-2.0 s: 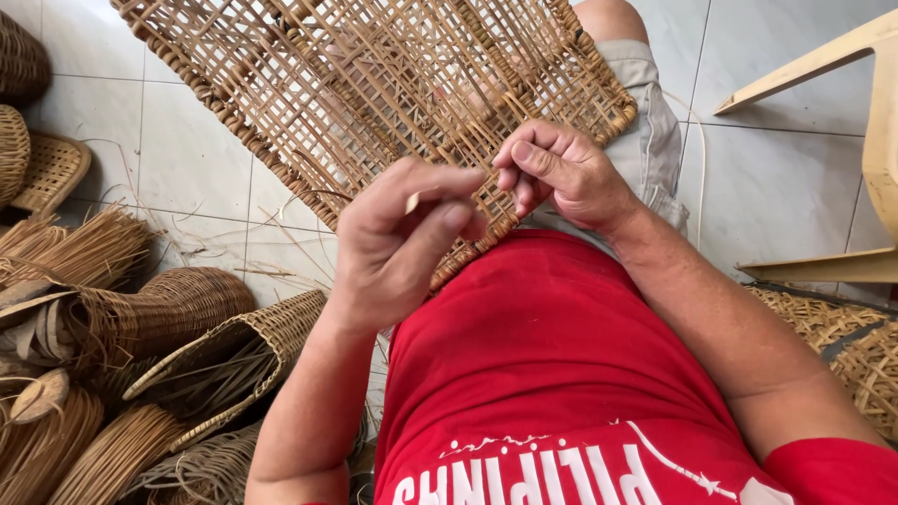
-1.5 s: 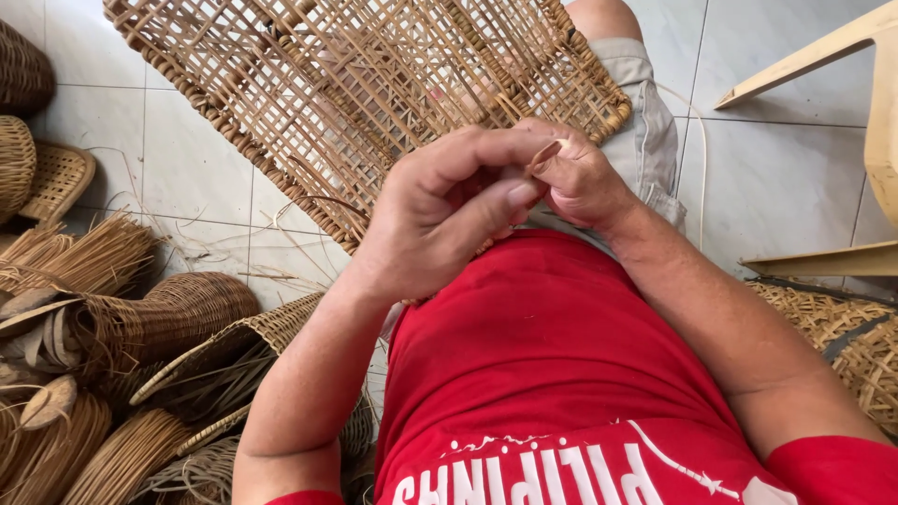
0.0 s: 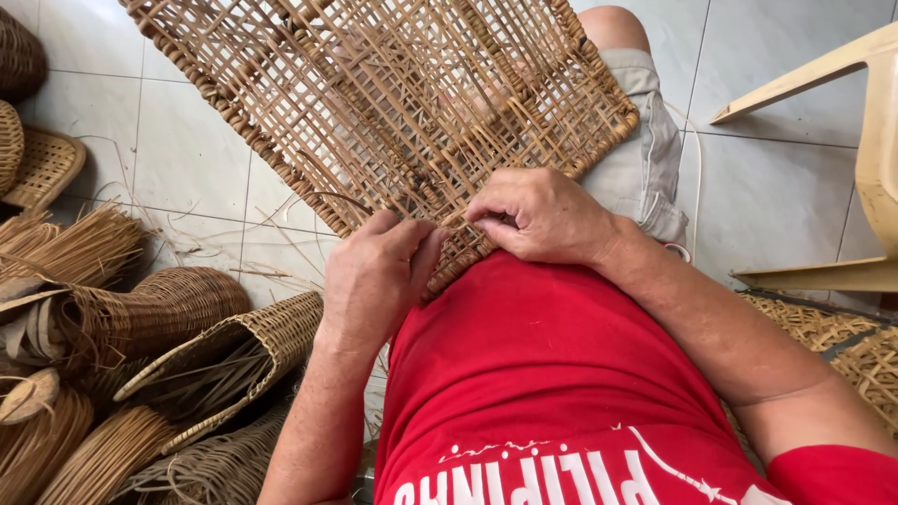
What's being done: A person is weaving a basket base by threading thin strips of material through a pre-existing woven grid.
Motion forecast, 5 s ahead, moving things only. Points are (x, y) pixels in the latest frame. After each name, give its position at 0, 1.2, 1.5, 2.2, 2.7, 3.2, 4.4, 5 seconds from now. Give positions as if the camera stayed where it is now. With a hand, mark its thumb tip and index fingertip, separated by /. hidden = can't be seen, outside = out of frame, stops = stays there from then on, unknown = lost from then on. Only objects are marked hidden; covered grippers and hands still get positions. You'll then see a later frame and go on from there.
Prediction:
thin rattan strip: (452, 219) (458, 222) (453, 221) (458, 223) (460, 224) (457, 228) (457, 229) (471, 218)
left hand: (441, 235)/(435, 235) (435, 228)/(427, 228) (436, 229)/(427, 228) (437, 233)/(431, 233) (437, 234)/(426, 249) (435, 234)/(425, 235) (439, 230)/(431, 232) (464, 237)/(454, 197)
right hand: (476, 220)/(467, 218) (478, 202)/(470, 200) (497, 181)/(487, 172) (477, 209)/(469, 207) (476, 209)/(468, 206) (477, 208)/(469, 206) (472, 213)/(478, 215) (491, 211)/(503, 209)

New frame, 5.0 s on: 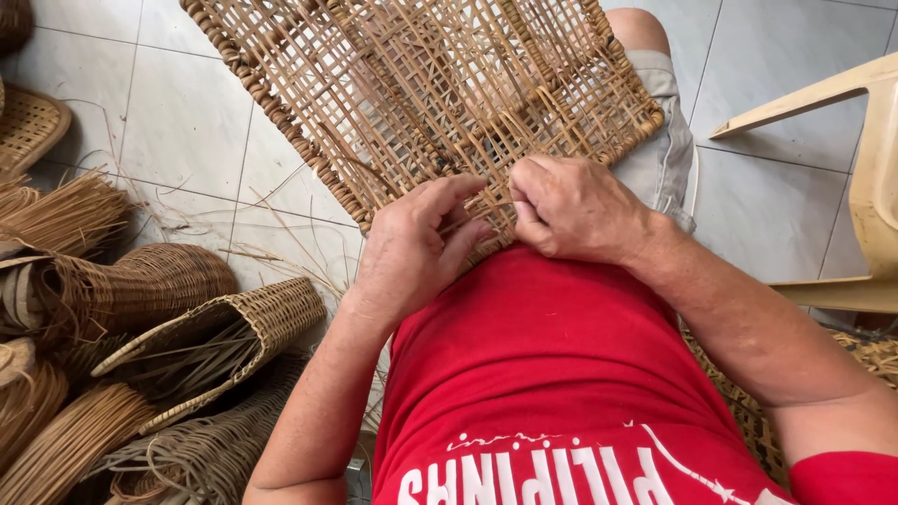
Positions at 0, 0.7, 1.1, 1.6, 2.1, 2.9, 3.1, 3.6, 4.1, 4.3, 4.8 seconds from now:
square woven rattan basket base: (421, 81) (419, 69) (417, 57) (410, 47) (414, 49) (413, 41) (419, 39) (426, 35) (415, 42) (410, 44) (415, 66)
thin rattan strip: (494, 206) (538, 183) (528, 192) (494, 209) (514, 202) (509, 202) (511, 204) (544, 189) (571, 168) (601, 151) (579, 181)
left hand: (488, 225)/(482, 183) (459, 223)/(472, 182) (475, 223)/(486, 182) (485, 224)/(466, 169) (488, 223)/(462, 171) (491, 220)/(492, 214) (499, 226)/(503, 201) (498, 226)/(526, 202) (497, 228)/(516, 201) (492, 255)/(486, 232) (474, 261)/(449, 251)
right hand: (512, 202)/(525, 201) (595, 171)/(602, 165) (565, 190)/(554, 176) (517, 202)/(502, 209) (545, 171)/(534, 189) (530, 186)/(517, 197) (531, 181)/(519, 191) (553, 154)/(540, 165) (629, 92)/(611, 99) (619, 122)/(599, 116) (612, 127)/(590, 196)

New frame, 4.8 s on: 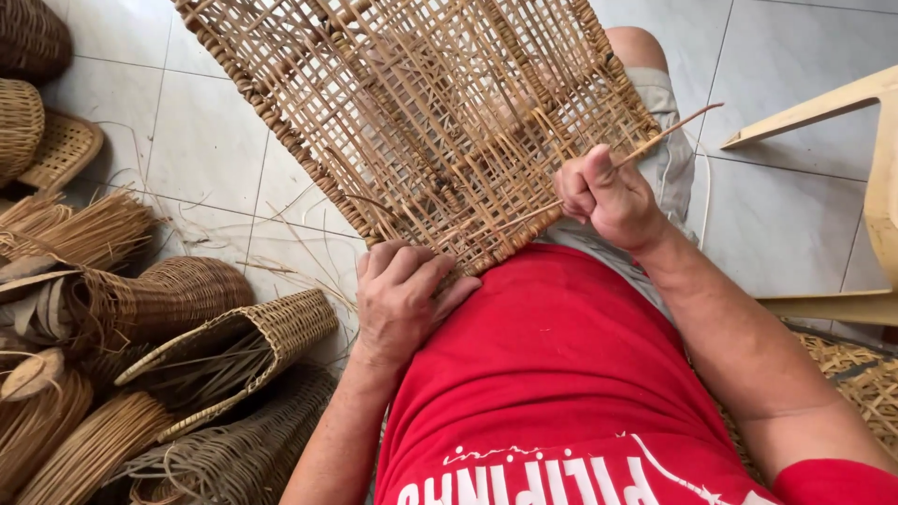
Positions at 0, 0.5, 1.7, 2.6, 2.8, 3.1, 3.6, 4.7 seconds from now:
square woven rattan basket base: (414, 90) (409, 85) (411, 68) (418, 64) (419, 67) (422, 66) (423, 66) (415, 94)
thin rattan strip: (575, 196) (580, 189) (572, 212) (582, 211) (583, 214) (591, 188) (625, 124) (592, 196)
left hand: (474, 274)/(449, 265) (471, 273)/(452, 262) (479, 274)/(474, 251) (499, 254)/(496, 235) (508, 249)/(504, 234) (513, 246)/(507, 231) (530, 217)/(517, 213) (569, 200)/(549, 194)
right hand: (605, 144)/(587, 211) (621, 126)/(602, 195) (534, 212)/(569, 222) (541, 211)/(570, 222) (542, 213)/(571, 223) (557, 198)/(577, 215) (642, 103)/(631, 108) (573, 210)/(583, 154)

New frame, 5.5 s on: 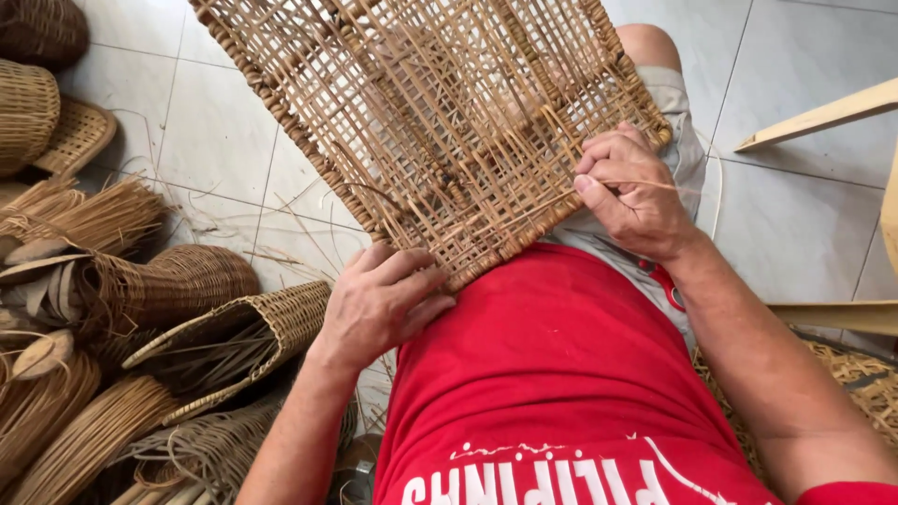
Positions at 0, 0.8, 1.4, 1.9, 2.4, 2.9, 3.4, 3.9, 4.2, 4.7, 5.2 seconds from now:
square woven rattan basket base: (428, 84) (429, 88) (429, 81) (423, 79) (419, 73) (423, 61) (419, 59) (422, 79) (423, 80) (426, 91) (426, 88)
left hand: (454, 295)/(445, 276) (418, 243)/(398, 240) (413, 241)/(395, 232) (464, 281)/(451, 265) (461, 281)/(450, 274) (458, 289)/(454, 281) (451, 284)/(452, 276) (425, 261)/(398, 236) (410, 203)/(391, 193) (387, 199)/(382, 206) (394, 201)/(385, 198)

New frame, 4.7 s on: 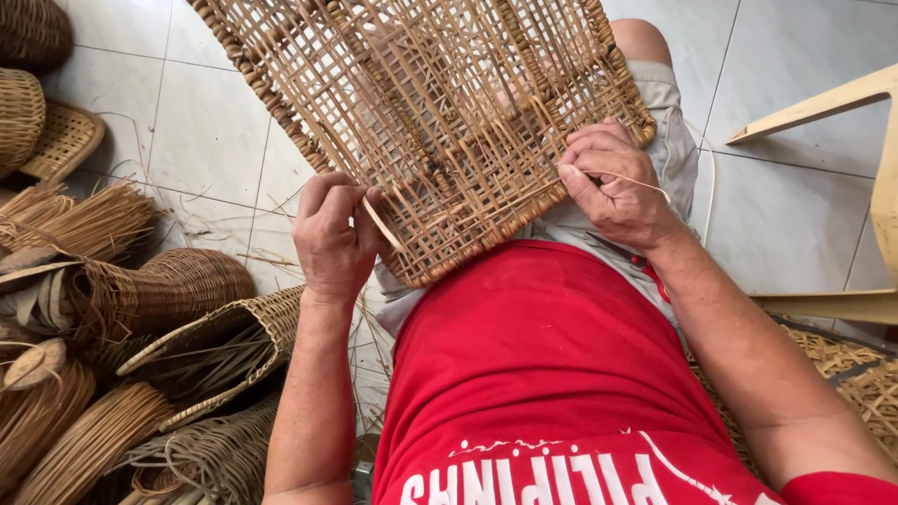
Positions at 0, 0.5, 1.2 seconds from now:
left hand: (373, 186)/(368, 193) (380, 188)/(371, 185) (464, 267)/(453, 245)

